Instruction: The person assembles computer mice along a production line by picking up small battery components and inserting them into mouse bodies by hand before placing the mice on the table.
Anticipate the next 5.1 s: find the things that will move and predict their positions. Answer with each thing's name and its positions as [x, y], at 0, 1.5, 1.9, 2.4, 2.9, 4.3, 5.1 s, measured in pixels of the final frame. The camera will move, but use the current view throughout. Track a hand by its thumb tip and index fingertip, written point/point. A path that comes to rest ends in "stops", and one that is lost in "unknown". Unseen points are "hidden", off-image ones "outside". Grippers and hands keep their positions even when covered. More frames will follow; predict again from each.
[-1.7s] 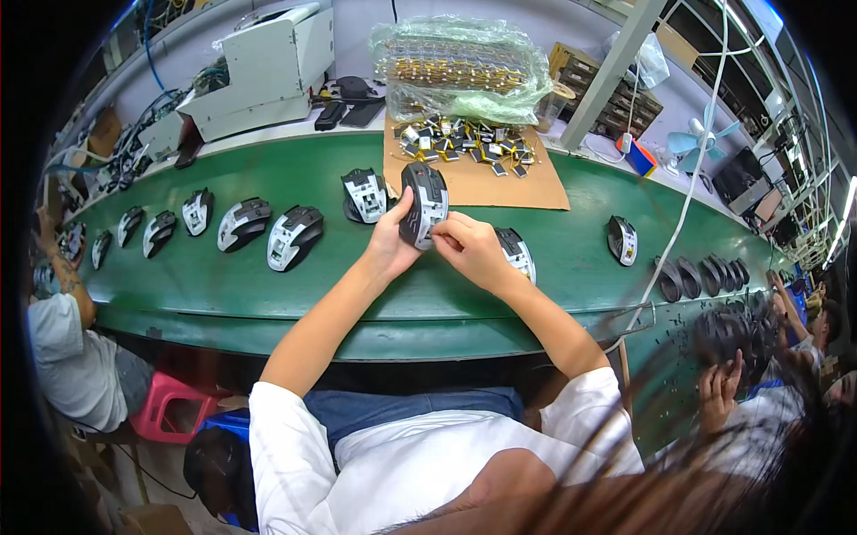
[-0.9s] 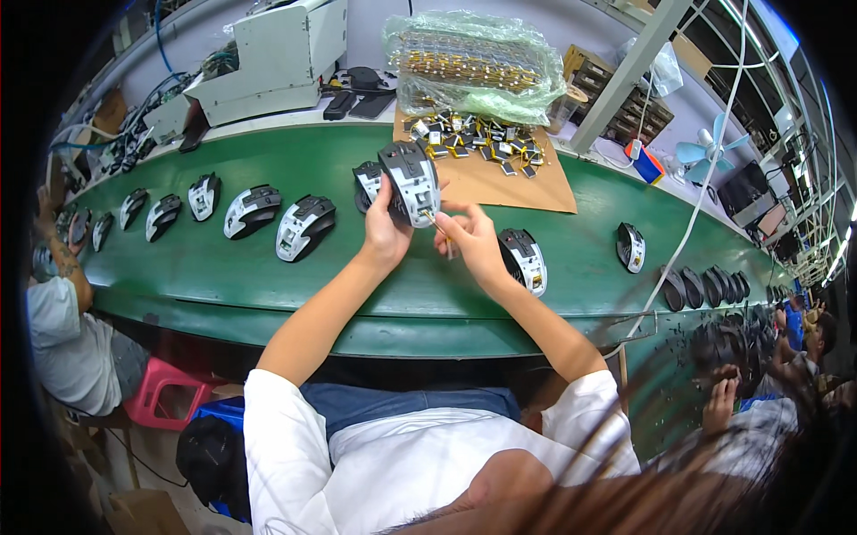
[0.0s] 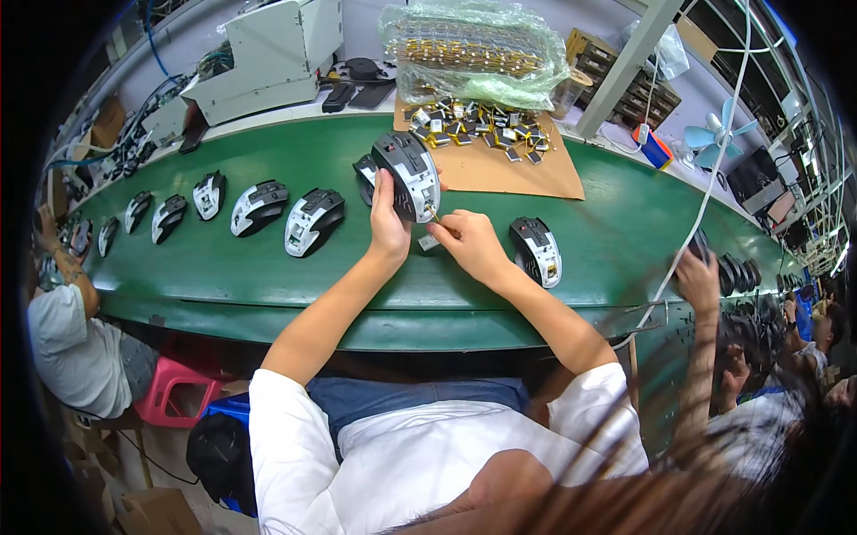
black and silver mouse body: [408, 177] [431, 193] [406, 189] [401, 185] [402, 186] [499, 240] [499, 240]
black and silver mouse body: [370, 178] [370, 178] [370, 178] [370, 178] [370, 178] [397, 189] [382, 153]
small battery with yellow tape: [428, 242] [444, 221] [424, 205] [423, 202] [419, 207] hidden [487, 252]
left hand: [382, 170]/[424, 157] [402, 180]/[442, 177] [381, 177]/[420, 167] [376, 179]/[415, 168] [379, 177]/[419, 166] [397, 211]/[390, 161] [353, 140]/[386, 124]
right hand: [431, 234]/[443, 237] [455, 226]/[457, 216] [436, 230]/[430, 214] [432, 240]/[424, 216] [437, 240]/[418, 217] [412, 144]/[410, 140] [509, 147]/[508, 145]

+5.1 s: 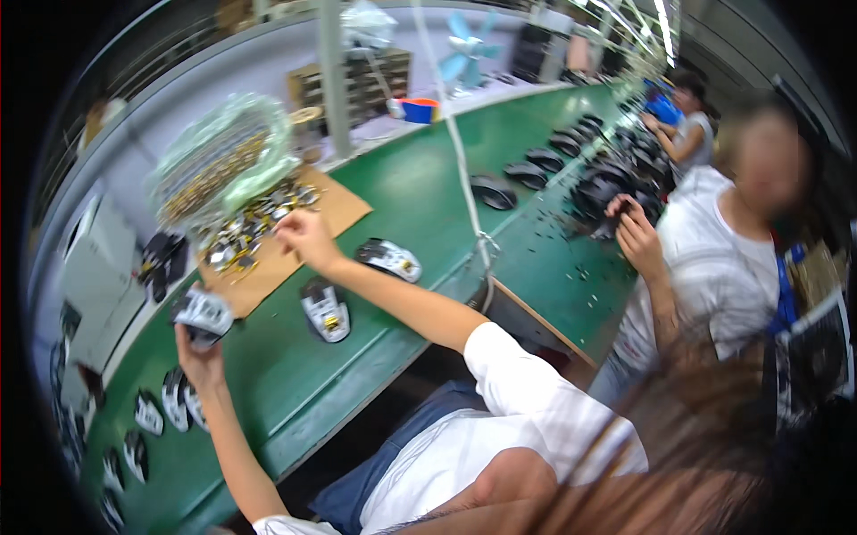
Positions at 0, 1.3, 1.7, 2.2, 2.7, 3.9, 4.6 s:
black and silver mouse body: [202, 316] [239, 322] [243, 320] [243, 317] [244, 320] [230, 331] [208, 326]
left hand: [179, 323]/[191, 292] [215, 319]/[228, 300] [216, 316]/[233, 296] [216, 317]/[231, 299] [218, 321]/[233, 300] [209, 334]/[226, 312] [182, 333]/[205, 305]
right hand: [279, 233]/[277, 231] [266, 302]/[270, 294] [264, 302]/[269, 296] [261, 301]/[265, 295] [266, 304]/[269, 300] [260, 365]/[260, 358] [228, 347]/[227, 324]

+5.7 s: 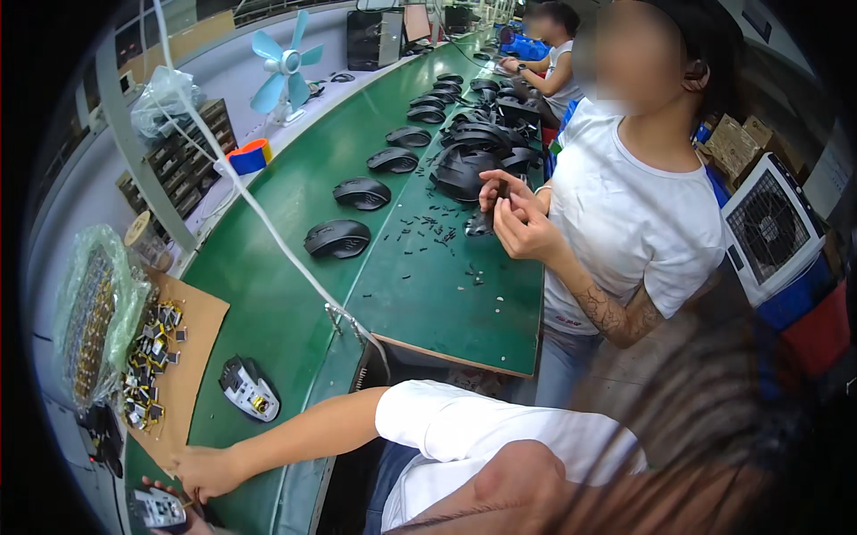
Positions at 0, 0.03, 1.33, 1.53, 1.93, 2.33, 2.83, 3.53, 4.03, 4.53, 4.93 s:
black and silver mouse body: [158, 508] [158, 506] outside outside outside outside [218, 508] stops
small battery with yellow tape: hidden hidden hidden hidden hidden hidden hidden [153, 406] [188, 419] hidden hidden
left hand: [144, 525]/[139, 488] [144, 521]/[139, 484] [164, 484]/[162, 451] [164, 482]/[163, 451] [162, 494]/[159, 460] [163, 498]/[160, 461] [221, 453]/[198, 431] [174, 470]/[176, 487] [218, 476]/[193, 460] [154, 483]/[153, 456] [162, 479]/[161, 453]
right hand: [208, 500]/[201, 494] [206, 494]/[198, 487] [202, 479]/[194, 483] [200, 476]/[193, 476] [209, 493]/[190, 493] [208, 480]/[192, 491] [162, 396]/[156, 398] [151, 404]/[150, 400] [160, 398]/[160, 391] [195, 478]/[193, 475] [204, 481]/[201, 477]

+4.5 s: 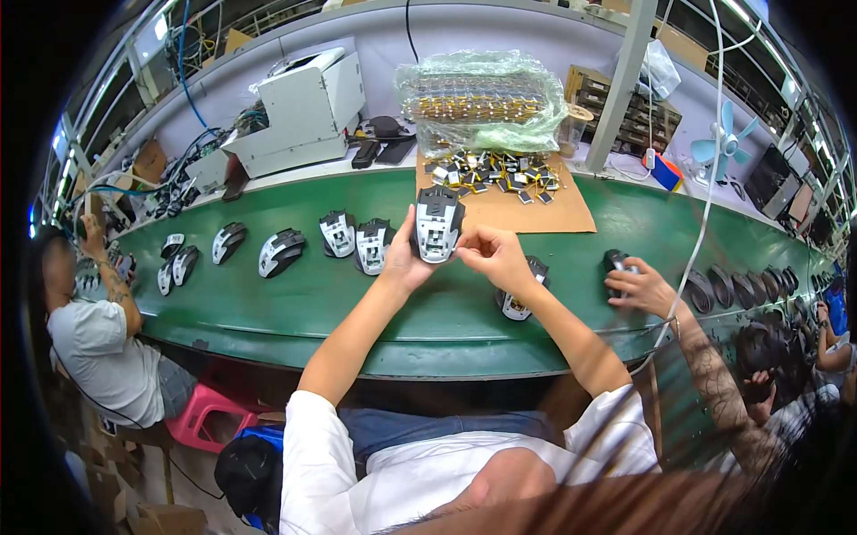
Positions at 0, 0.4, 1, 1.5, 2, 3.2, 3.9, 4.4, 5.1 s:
black and silver mouse body: [438, 223] [442, 230] [435, 228] [408, 218] [403, 222] [407, 224] [459, 252] [523, 291] [523, 291]
black and silver mouse body: [374, 245] [374, 245] [374, 245] [374, 245] [374, 245] [374, 245] [374, 245] [380, 232] [398, 207]
small battery with yellow tape: hidden hidden hidden hidden [456, 238] [422, 241] [473, 263] [489, 283] [512, 313]
left hand: [413, 208]/[443, 203] [425, 216]/[451, 211] [411, 215]/[442, 209] [397, 207]/[430, 199] [395, 212]/[428, 205] [392, 217]/[427, 206] [449, 240]/[450, 222] [423, 242]/[383, 225] [401, 204]/[408, 199]
right hand: [460, 252]/[460, 249] [456, 261]/[457, 257] [444, 264]/[450, 265] [446, 262]/[451, 251] [460, 244]/[461, 230] [439, 274]/[427, 253] [494, 182]/[480, 180] [434, 184]/[435, 184] [482, 194]/[477, 186]

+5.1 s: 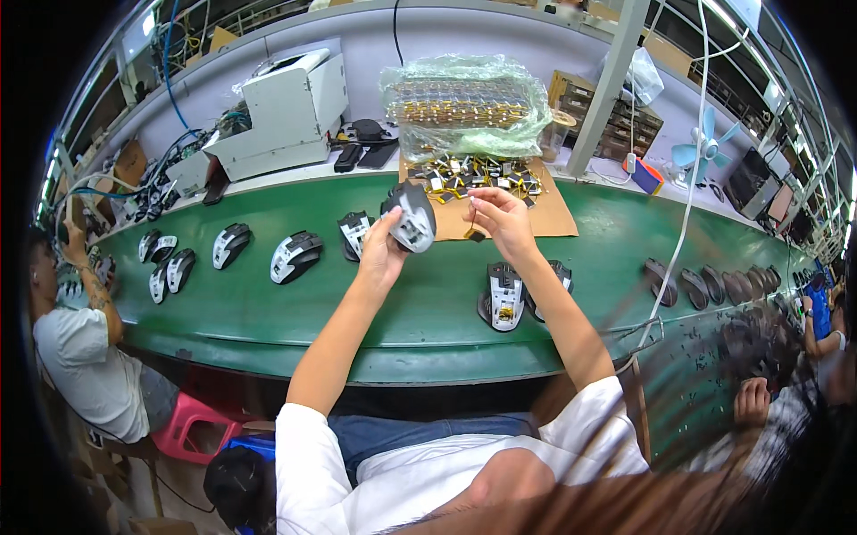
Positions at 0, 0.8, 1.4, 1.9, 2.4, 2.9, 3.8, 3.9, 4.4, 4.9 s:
black and silver mouse body: [410, 218] [426, 234] [408, 233] [398, 226] [400, 230] [410, 234] [370, 231] [376, 239] [380, 240] [408, 250]
small battery with yellow tape: [475, 235] hidden hidden [438, 267] [415, 253] [427, 253] [401, 248] [406, 262] [405, 274] [421, 277]
left hand: [397, 210]/[403, 204] [405, 219]/[431, 217] [394, 216]/[418, 213] [381, 211]/[409, 204] [377, 216]/[410, 207] [393, 219]/[420, 214] [366, 223]/[398, 212] [374, 228]/[409, 215] [382, 229]/[423, 216] [402, 234]/[430, 228]
right hand: [476, 201]/[471, 193] [438, 264]/[436, 252] [432, 272]/[432, 264] [430, 270]/[434, 261] [434, 265]/[428, 253] [436, 264]/[433, 252] [425, 227]/[411, 223] [414, 176]/[404, 169] [386, 165]/[369, 155] [406, 147]/[389, 124]

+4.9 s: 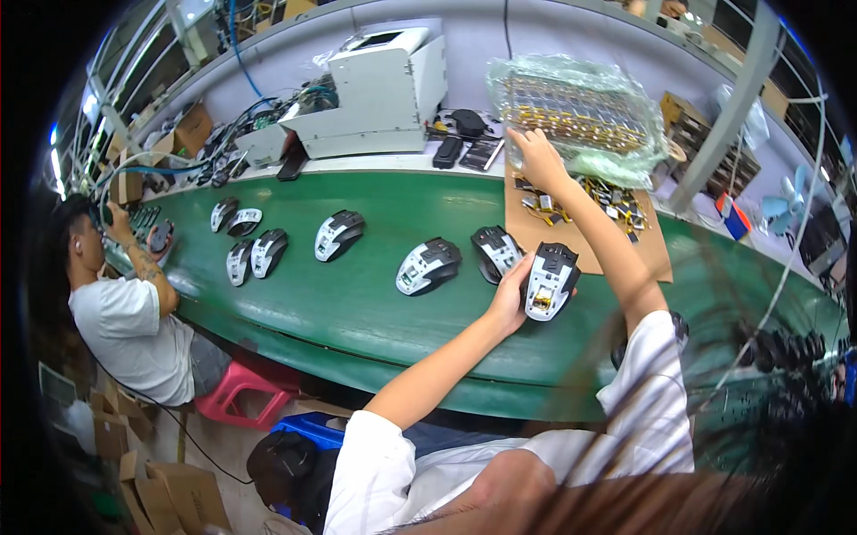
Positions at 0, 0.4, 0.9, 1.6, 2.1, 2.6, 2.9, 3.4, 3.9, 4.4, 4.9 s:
black and silver mouse body: [549, 281] [590, 342] [599, 348] [610, 357] stops
black and silver mouse body: [497, 253] [497, 253] [505, 269] [528, 281] [540, 289] [538, 290] [541, 294] [545, 295] [534, 295] [530, 300] [485, 244]
small battery with yellow tape: [541, 301] [576, 353] hidden hidden hidden hidden hidden hidden hidden hidden [602, 350]
left hand: [529, 255]/[555, 251] [577, 319]/[581, 302] [520, 265]/[499, 239] [521, 298]/[521, 258] [535, 307]/[537, 264] [540, 307]/[533, 269] [545, 305]/[533, 274] [548, 307]/[534, 274] [535, 306]/[534, 268] [531, 304]/[527, 247] [456, 217]/[493, 218]
right hand: [527, 155]/[511, 129] [570, 190]/[561, 184] [516, 211]/[514, 203] [529, 208]/[525, 202] [529, 214]/[525, 210] [539, 212]/[532, 207] [558, 191]/[554, 185] [563, 177]/[563, 179] [560, 212]/[563, 217] [575, 199]/[576, 203] [670, 232]/[680, 225]

